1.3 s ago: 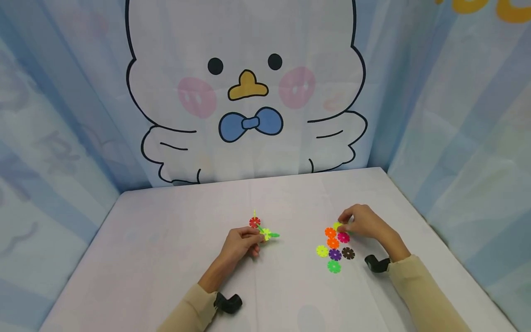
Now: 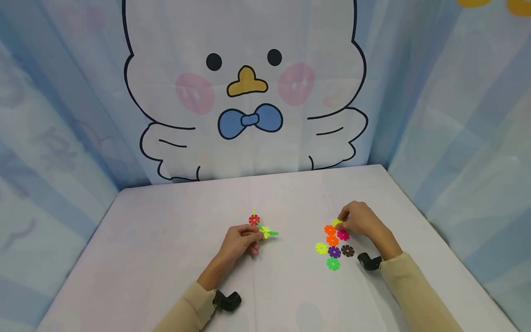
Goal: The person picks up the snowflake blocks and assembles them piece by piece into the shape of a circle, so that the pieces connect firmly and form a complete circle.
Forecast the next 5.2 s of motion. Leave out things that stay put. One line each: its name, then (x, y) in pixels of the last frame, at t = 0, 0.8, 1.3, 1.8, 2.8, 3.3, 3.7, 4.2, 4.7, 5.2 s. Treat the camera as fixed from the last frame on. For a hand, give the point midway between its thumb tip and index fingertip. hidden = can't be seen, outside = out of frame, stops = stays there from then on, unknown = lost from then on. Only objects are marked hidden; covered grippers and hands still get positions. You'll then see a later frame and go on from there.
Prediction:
yellow snowflake block: (336, 222) (337, 222) (328, 219) (295, 228) (282, 233) (281, 233) (280, 233) (280, 232) (280, 234) (276, 235)
right hand: (339, 224) (337, 222) (328, 218) (296, 226) (285, 230) (284, 230) stops

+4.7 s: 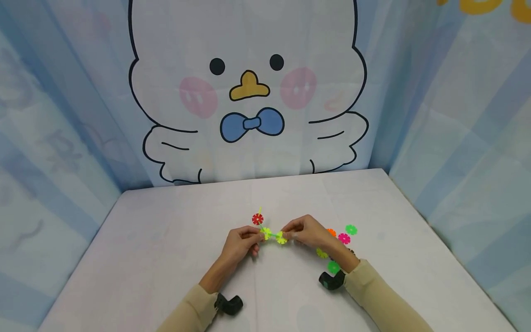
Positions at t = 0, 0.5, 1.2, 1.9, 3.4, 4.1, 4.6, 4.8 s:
yellow snowflake block: (281, 237) (277, 238) (273, 239) stops
right hand: (284, 234) (282, 234) (278, 237) (311, 225) (351, 229) stops

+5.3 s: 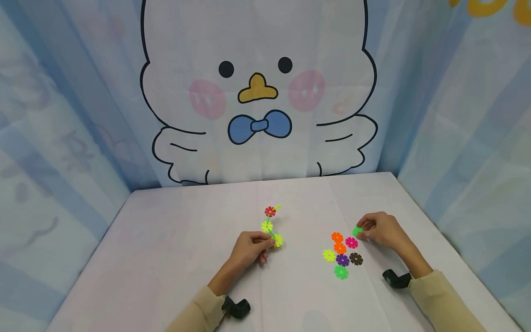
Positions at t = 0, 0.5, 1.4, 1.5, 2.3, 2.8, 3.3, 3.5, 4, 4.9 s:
green snowflake block: (358, 231) (357, 232) (304, 240) (299, 240) (285, 241) stops
right hand: (359, 231) (359, 231) (309, 239) (304, 239) (290, 241) (289, 242) (287, 241) stops

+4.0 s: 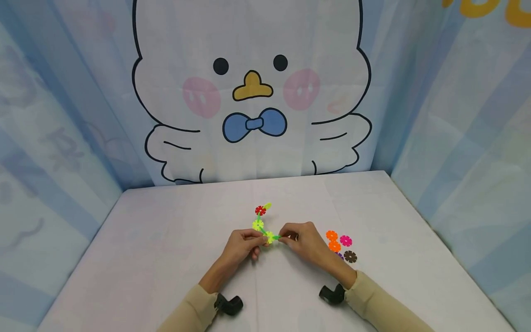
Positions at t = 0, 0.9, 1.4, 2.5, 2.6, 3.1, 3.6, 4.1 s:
right hand: (280, 238) (279, 239) (293, 232) (330, 236) stops

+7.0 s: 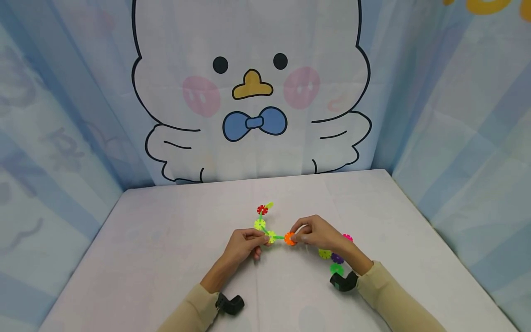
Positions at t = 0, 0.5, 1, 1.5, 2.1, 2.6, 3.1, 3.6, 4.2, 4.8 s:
chain of linked snowflake blocks: (261, 219) (262, 220) (262, 220) (262, 218) (266, 211) stops
yellow snowflake block: (271, 237) (272, 237) (272, 238) (270, 236) (270, 230) (266, 229) stops
orange snowflake block: (290, 239) (288, 239) (287, 241) (286, 240) (285, 238) (279, 241) stops
right hand: (293, 235) (293, 236) (293, 237) (289, 238) (289, 235) (284, 240) (299, 232) (341, 234) (345, 239) (345, 239)

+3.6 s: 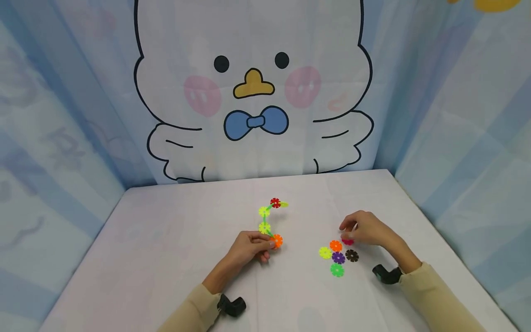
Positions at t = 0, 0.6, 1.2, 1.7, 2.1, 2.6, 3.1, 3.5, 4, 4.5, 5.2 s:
pink snowflake block: (348, 241) (346, 238) (346, 237) (347, 237) (347, 238) (340, 238) (309, 238) (292, 239) (287, 238) stops
right hand: (342, 235) (346, 239) (346, 240) (347, 239) (346, 238) (339, 236) (312, 236) (297, 237) (291, 238) stops

